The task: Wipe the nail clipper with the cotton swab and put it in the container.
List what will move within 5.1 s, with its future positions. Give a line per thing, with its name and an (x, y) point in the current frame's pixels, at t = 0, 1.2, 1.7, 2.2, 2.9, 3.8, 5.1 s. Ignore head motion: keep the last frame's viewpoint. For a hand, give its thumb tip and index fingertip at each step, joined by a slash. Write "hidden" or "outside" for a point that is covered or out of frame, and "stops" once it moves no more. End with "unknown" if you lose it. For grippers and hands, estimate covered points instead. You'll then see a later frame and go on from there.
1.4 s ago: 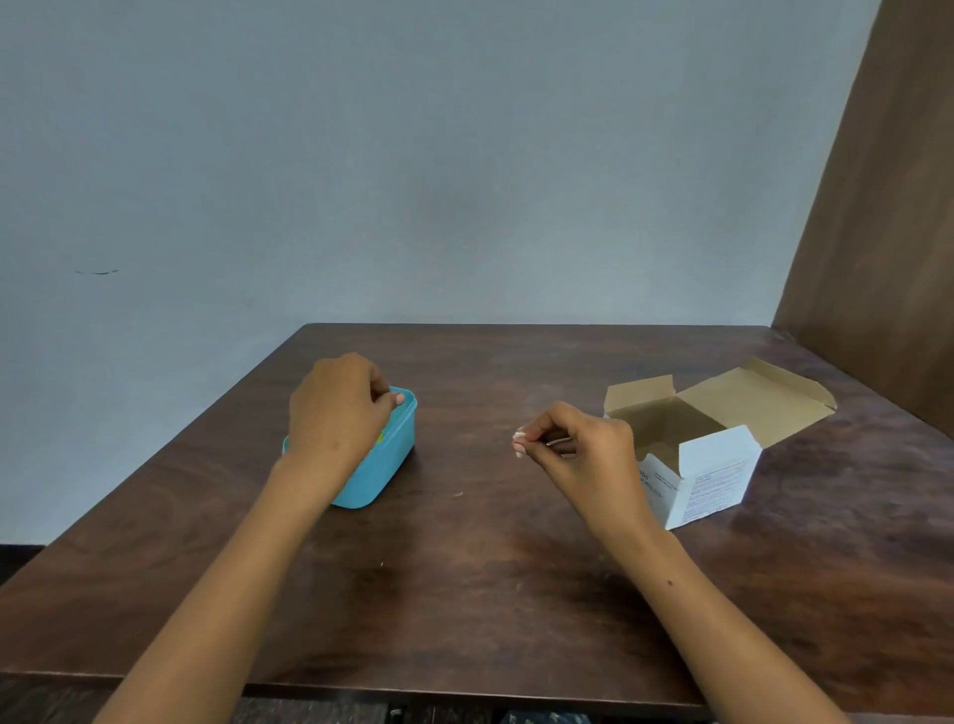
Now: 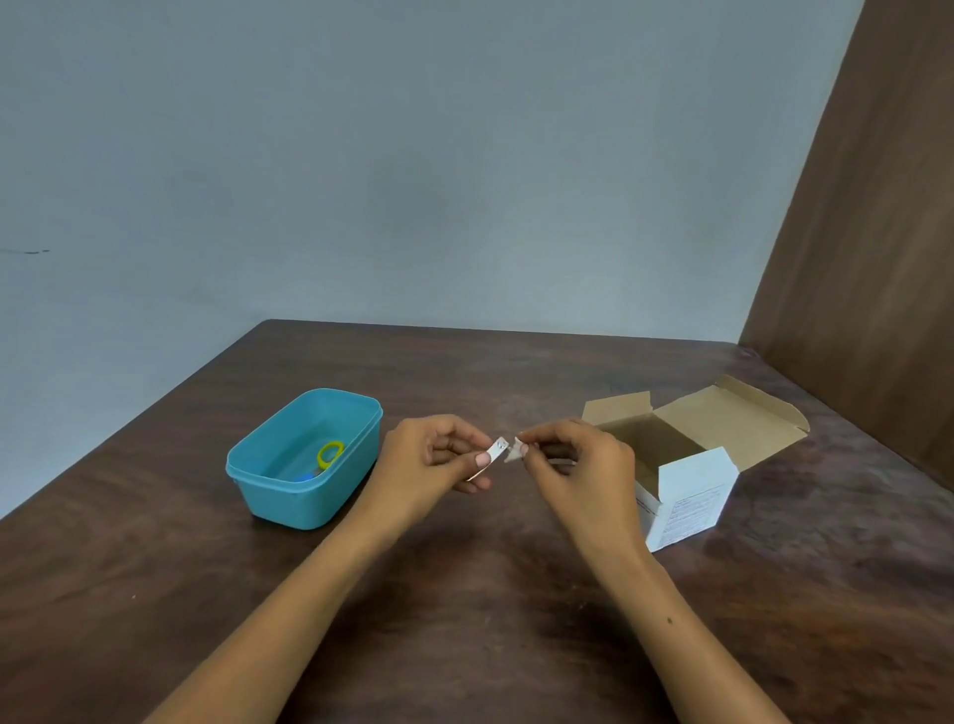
white cotton swab: (516, 449) (513, 439) (506, 438) (497, 441) (498, 437) (489, 462) (496, 464)
left hand: (487, 457)/(490, 447) (487, 450)/(497, 441) (490, 455)/(490, 441) (495, 472)/(492, 447) stops
right hand: (526, 444)/(520, 437) (525, 441)/(524, 437) (500, 442)/(506, 432) (503, 458)/(498, 449) (501, 455)/(494, 439) (487, 460)/(505, 442) (492, 454)/(510, 442)

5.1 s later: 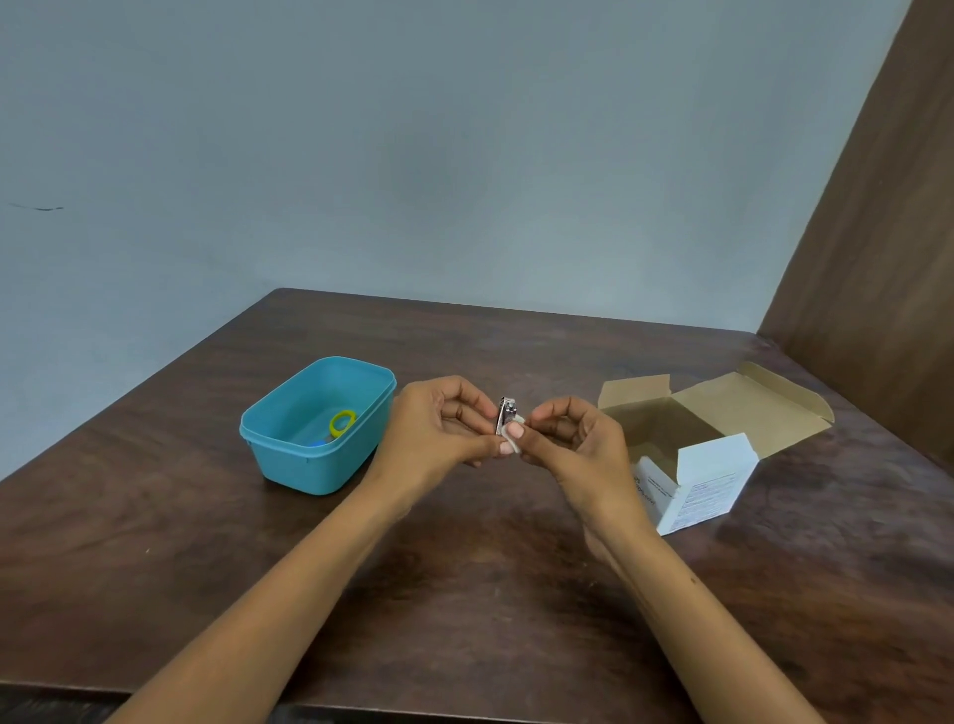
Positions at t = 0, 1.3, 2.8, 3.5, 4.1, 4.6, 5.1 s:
white cotton swab: (511, 439) (518, 443) (526, 418) (503, 435) (513, 411) (510, 411) (497, 430)
left hand: (513, 447)/(495, 418) (498, 447)/(502, 429) (490, 429)/(494, 411) (498, 427)/(500, 410) (507, 441)/(509, 421) (507, 439)/(513, 418) (500, 435)/(508, 411)
right hand: (508, 428)/(527, 417) (507, 437)/(524, 423) (528, 409)/(539, 410) (504, 442)/(508, 431) (520, 421)/(517, 395) (517, 422)/(509, 407) (501, 432)/(495, 420)

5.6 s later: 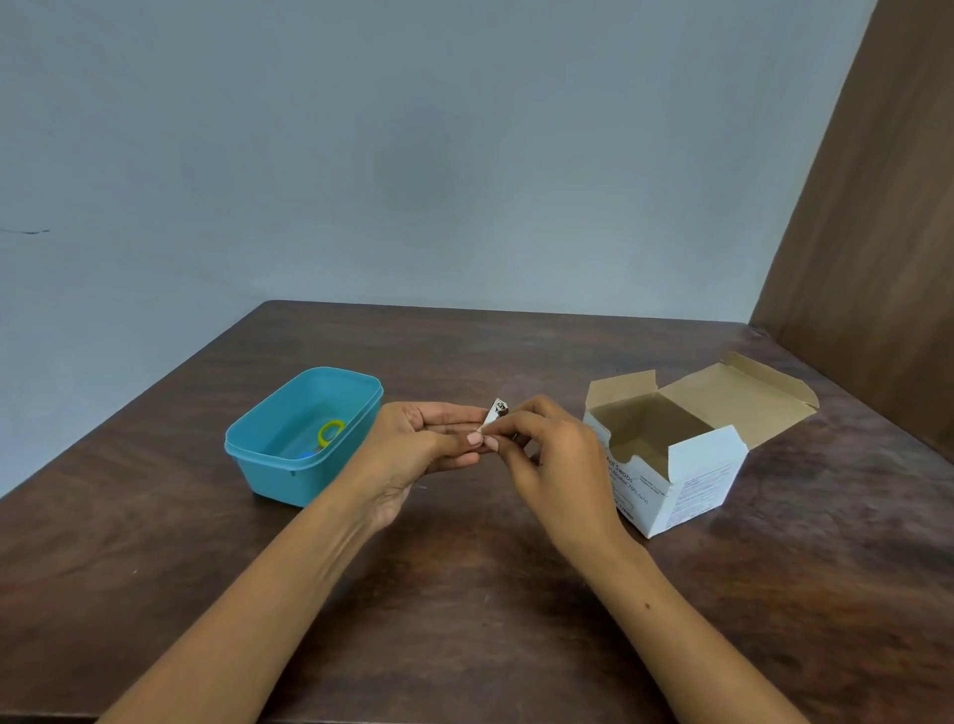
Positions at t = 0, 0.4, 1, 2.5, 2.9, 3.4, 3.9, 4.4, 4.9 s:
silver nail clipper: (493, 415) (481, 404) (489, 409) (494, 421) (496, 425) (491, 416) (499, 410) (483, 420) (474, 416)
white cotton swab: (486, 433) (508, 416) (490, 435) (511, 408) (506, 401) (491, 426) (493, 423) (485, 452) (482, 450)
left hand: (484, 441)/(491, 414) (471, 425)/(478, 400) (485, 427)/(487, 404) (497, 441)/(496, 423) (500, 434)/(512, 418) (493, 435)/(505, 416) (497, 436)/(506, 410) (486, 420)/(493, 421) (477, 410)/(492, 416)
right hand: (487, 436)/(481, 429) (515, 418)/(511, 414) (493, 432)/(489, 417) (521, 408)/(519, 402) (516, 414)/(508, 394) (504, 431)/(489, 417) (506, 425)/(496, 415) (493, 448)/(477, 440) (496, 445)/(485, 439)

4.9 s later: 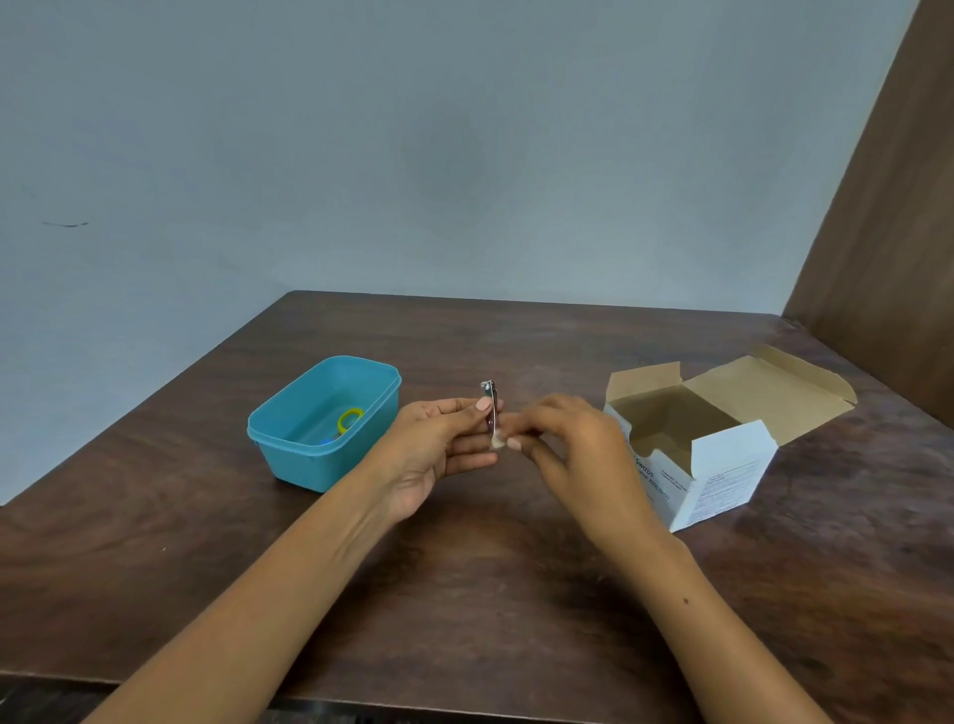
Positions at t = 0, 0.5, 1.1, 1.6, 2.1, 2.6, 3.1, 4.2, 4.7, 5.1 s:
silver nail clipper: (490, 406) (507, 418) (511, 419) (500, 422) (516, 410) (515, 403) (515, 402) (352, 358) (351, 396) (358, 398)
white cotton swab: (498, 440) (512, 403) (530, 387) (511, 412) (520, 393) (526, 385) (524, 388) (481, 436) stops
left hand: (494, 400)/(509, 406) (508, 414)/(522, 416) (508, 435)/(516, 414) (510, 428)/(515, 412) (504, 417)/(509, 401) (500, 410)/(511, 399) (499, 411)/(510, 400) (354, 360)/(352, 346) (353, 391)/(350, 388) (358, 389)/(354, 391)
right hand: (512, 436)/(501, 430) (524, 410)/(516, 398) (541, 394)/(533, 387) (520, 422)/(511, 418) (535, 399)/(528, 389) (536, 400)/(534, 383) (538, 399)/(529, 388) (493, 438)/(485, 435) stops

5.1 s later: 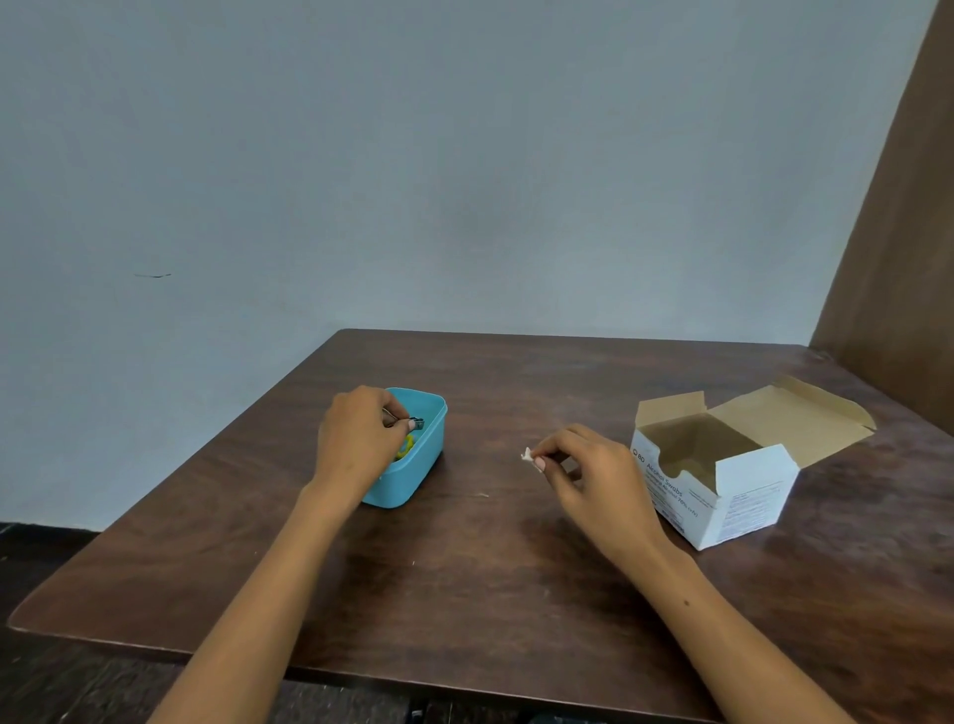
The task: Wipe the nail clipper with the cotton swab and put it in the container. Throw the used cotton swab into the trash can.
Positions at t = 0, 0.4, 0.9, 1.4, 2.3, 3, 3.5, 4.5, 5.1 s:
white cotton swab: (528, 455) (528, 457) (530, 452) (655, 540) outside hidden hidden hidden hidden
left hand: (413, 417)/(409, 418) (408, 422)/(404, 426) (440, 396)/(443, 396) (598, 526)/(603, 503) outside (723, 555)/(749, 535) (419, 495)/(326, 424) (489, 473)/(420, 418) (697, 525)/(684, 485)
right hand: (539, 460)/(531, 457) (539, 459)/(531, 458) (542, 455)/(533, 454) (669, 547)/(663, 544) outside (741, 650)/(750, 663) (446, 479)/(462, 422) (557, 514)/(555, 482) (721, 523)/(790, 482)

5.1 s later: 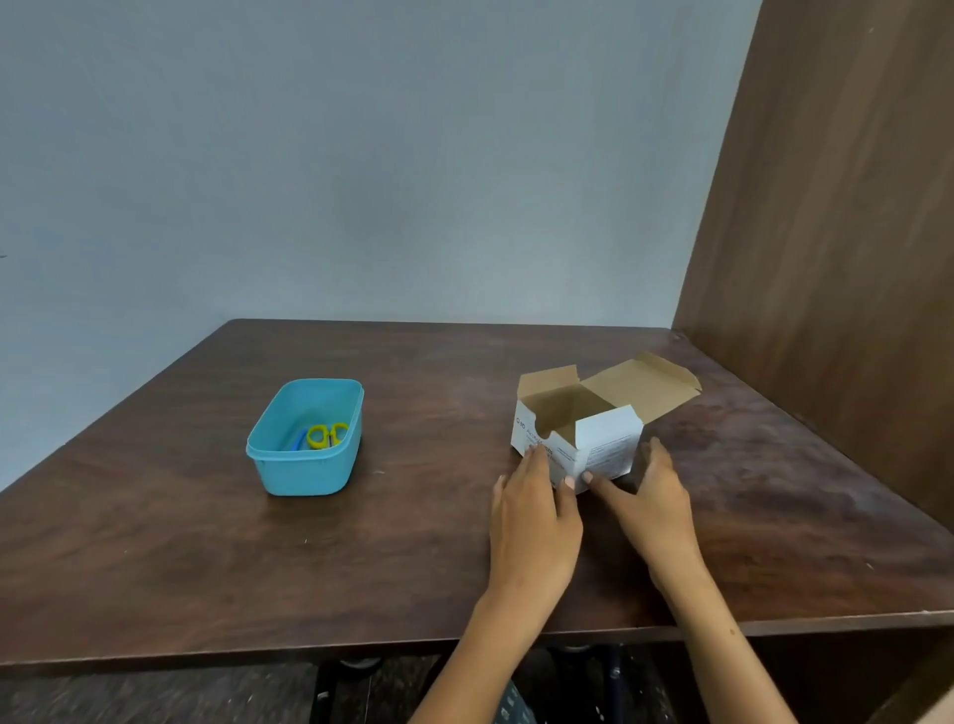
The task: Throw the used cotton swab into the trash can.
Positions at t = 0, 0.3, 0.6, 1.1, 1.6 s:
open white cardboard box: (575, 434) (547, 428) (532, 425) (538, 425) (543, 430)
left hand: (564, 477)/(555, 445) (537, 467)/(527, 431) (515, 457)/(508, 422) (521, 458)/(512, 424) (520, 466)/(506, 427)
right hand: (585, 475)/(639, 437) (551, 482)/(584, 437) (535, 479)/(562, 433) (540, 480)/(563, 437) (556, 488)/(581, 444)

